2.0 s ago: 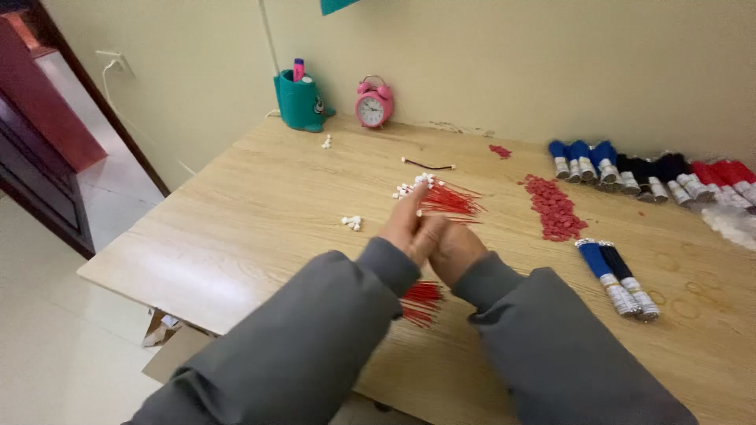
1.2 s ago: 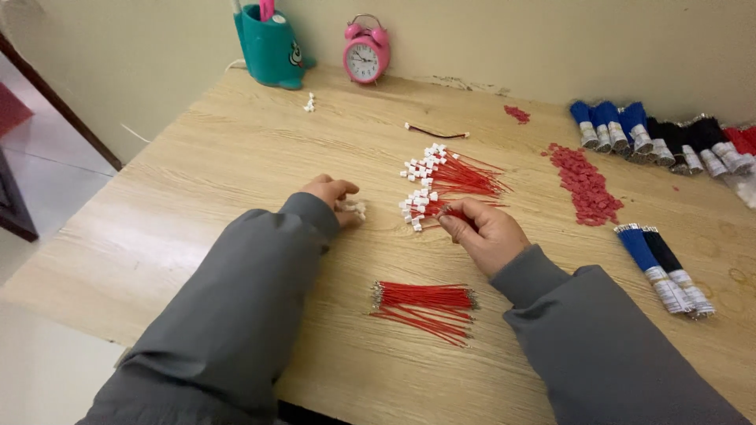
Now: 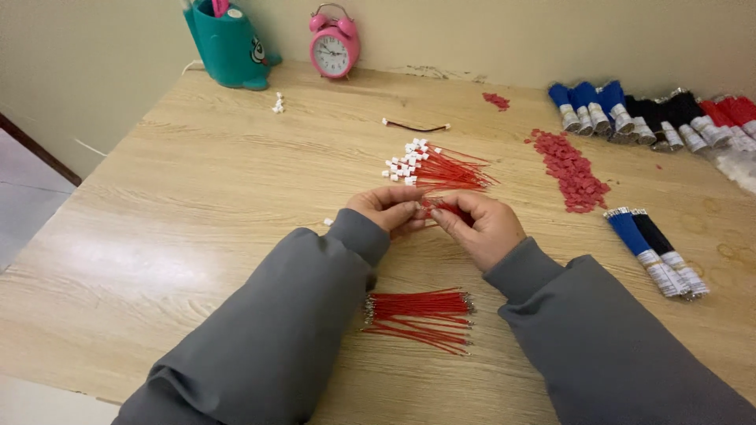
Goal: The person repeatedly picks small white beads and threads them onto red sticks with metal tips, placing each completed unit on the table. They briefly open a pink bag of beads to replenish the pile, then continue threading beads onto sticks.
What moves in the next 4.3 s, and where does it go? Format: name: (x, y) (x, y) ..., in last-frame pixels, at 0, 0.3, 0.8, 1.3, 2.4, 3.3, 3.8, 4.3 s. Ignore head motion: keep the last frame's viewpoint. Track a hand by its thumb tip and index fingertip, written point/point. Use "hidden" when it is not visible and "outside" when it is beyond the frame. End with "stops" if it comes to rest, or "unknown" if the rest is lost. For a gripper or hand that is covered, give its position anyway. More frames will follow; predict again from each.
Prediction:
small bunch of red wires with metal tips: (439, 207) (441, 207) (444, 204) (445, 206) (441, 211) (461, 191) (450, 199) (434, 217)
left hand: (414, 208)/(419, 191) (424, 214)/(423, 204) (420, 213)/(423, 205) (416, 212)/(420, 200) (413, 208)/(413, 196) (348, 187)/(347, 172) (333, 224)/(332, 217) (419, 225)/(417, 214)
right hand: (434, 213)/(435, 211) (433, 213)/(436, 211) (432, 208)/(433, 207) (433, 211)/(437, 209) (433, 218)/(436, 216) (458, 195)/(452, 193) (446, 208)/(442, 206) (429, 223)/(428, 224)

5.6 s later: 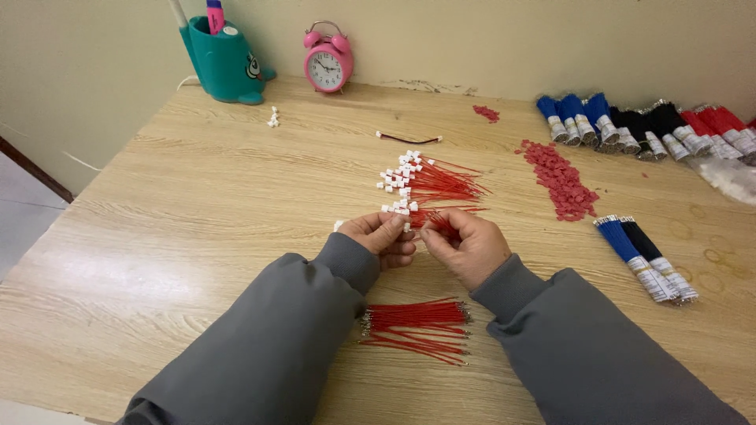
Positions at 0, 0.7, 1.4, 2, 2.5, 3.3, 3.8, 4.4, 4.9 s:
small bunch of red wires with metal tips: (435, 222) (435, 227) (446, 203) (444, 207) (427, 230) (435, 222) (434, 219) (435, 221) (435, 227)
left hand: (402, 217)/(407, 224) (407, 223)/(409, 226) (334, 204)/(336, 188) (354, 238)/(351, 233) (411, 235)/(410, 230) (399, 218)/(406, 221) (402, 226)/(411, 221) (403, 227)/(413, 224) (407, 231)/(415, 226)
right hand: (425, 235)/(426, 226) (429, 238)/(430, 236) (445, 213)/(440, 208) (441, 216)/(436, 210) (420, 237)/(420, 238) (424, 231)/(425, 223) (430, 228)/(426, 225) (428, 228)/(430, 234) (424, 235)/(427, 235)

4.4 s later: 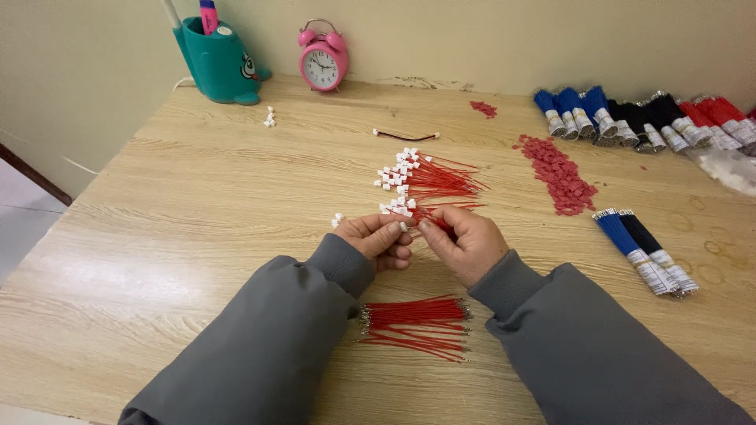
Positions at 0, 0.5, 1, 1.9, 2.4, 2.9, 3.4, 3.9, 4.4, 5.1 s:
left hand: (400, 224)/(410, 221) (404, 229)/(412, 224) (398, 221)/(401, 213) (351, 231)/(350, 209) (395, 229)/(395, 218) (406, 231)/(406, 226) (396, 218)/(402, 223) (403, 233)/(408, 226) (399, 228)/(405, 215) (400, 232)/(405, 222)
right hand: (425, 226)/(427, 232) (421, 233)/(424, 232) (437, 207)/(429, 209) (431, 218)/(429, 220) (419, 229)/(419, 234) (419, 234)/(421, 239) (420, 233)/(419, 227) (421, 236)/(420, 229) stops

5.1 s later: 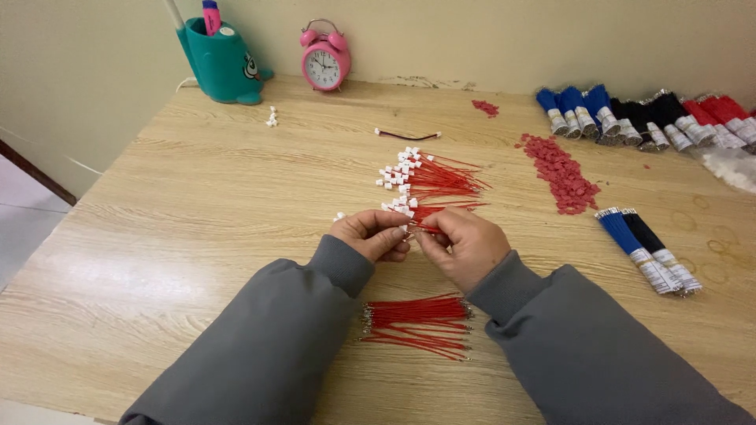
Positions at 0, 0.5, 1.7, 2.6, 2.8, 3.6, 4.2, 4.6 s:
small bunch of red wires with metal tips: (428, 228) (425, 230) (437, 203) (420, 225) (418, 228) (428, 218) (430, 222) (428, 225)
left hand: (401, 231)/(406, 221) (405, 230)/(409, 222) (344, 231)/(341, 209) (405, 230)/(404, 215) (410, 229)/(406, 220) (399, 227)/(404, 215) stops
right hand: (420, 234)/(422, 231) (417, 236)/(420, 235) (439, 211)/(431, 208) (416, 229)/(416, 240) (415, 231)/(415, 243) (418, 230)/(418, 227) stops

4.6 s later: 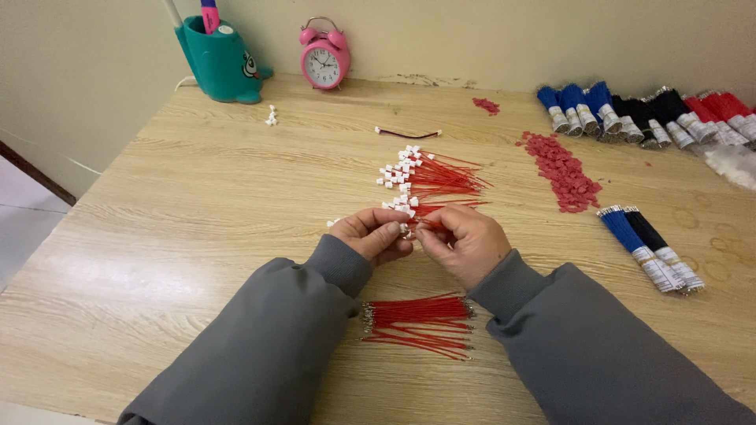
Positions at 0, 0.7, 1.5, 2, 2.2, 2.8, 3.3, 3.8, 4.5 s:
small bunch of red wires with metal tips: (430, 224) (442, 203) (422, 203) (429, 219) (434, 217) (432, 219) (438, 214) (436, 218) (426, 215)
pile of red wires with white connectors: (426, 187) (426, 187) (419, 175) stops
left hand: (399, 225)/(405, 218) (401, 222)/(403, 214) (347, 231)/(344, 217) (407, 218)/(409, 213) (411, 222)/(410, 213) (413, 226)/(412, 220) (404, 223)/(408, 214) stops
right hand: (420, 233)/(422, 229) (441, 206)/(435, 202) (421, 211)/(421, 205) (423, 226)/(425, 226) (427, 222)/(427, 221) (418, 225)/(422, 219) (424, 224)/(429, 223) (421, 229)/(426, 226) (416, 222)/(417, 224)

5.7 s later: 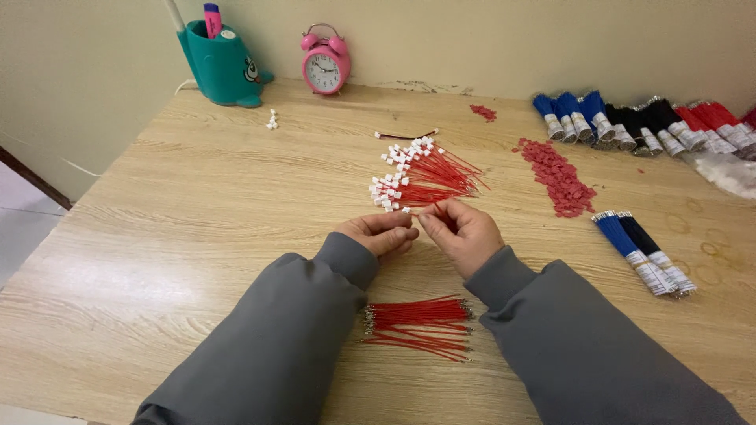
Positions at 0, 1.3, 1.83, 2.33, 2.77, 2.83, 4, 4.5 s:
left hand: (407, 232)/(408, 219) (397, 226)/(404, 216) (398, 226)/(406, 216) (398, 225)/(406, 217) (402, 224)/(409, 217) (401, 223)/(408, 216) (374, 225)/(375, 207) unknown
right hand: (422, 217)/(422, 214) (422, 227)/(424, 222) (422, 230)/(423, 226) (418, 229)/(422, 227) (415, 227)/(414, 224) (416, 224)/(414, 222) outside outside

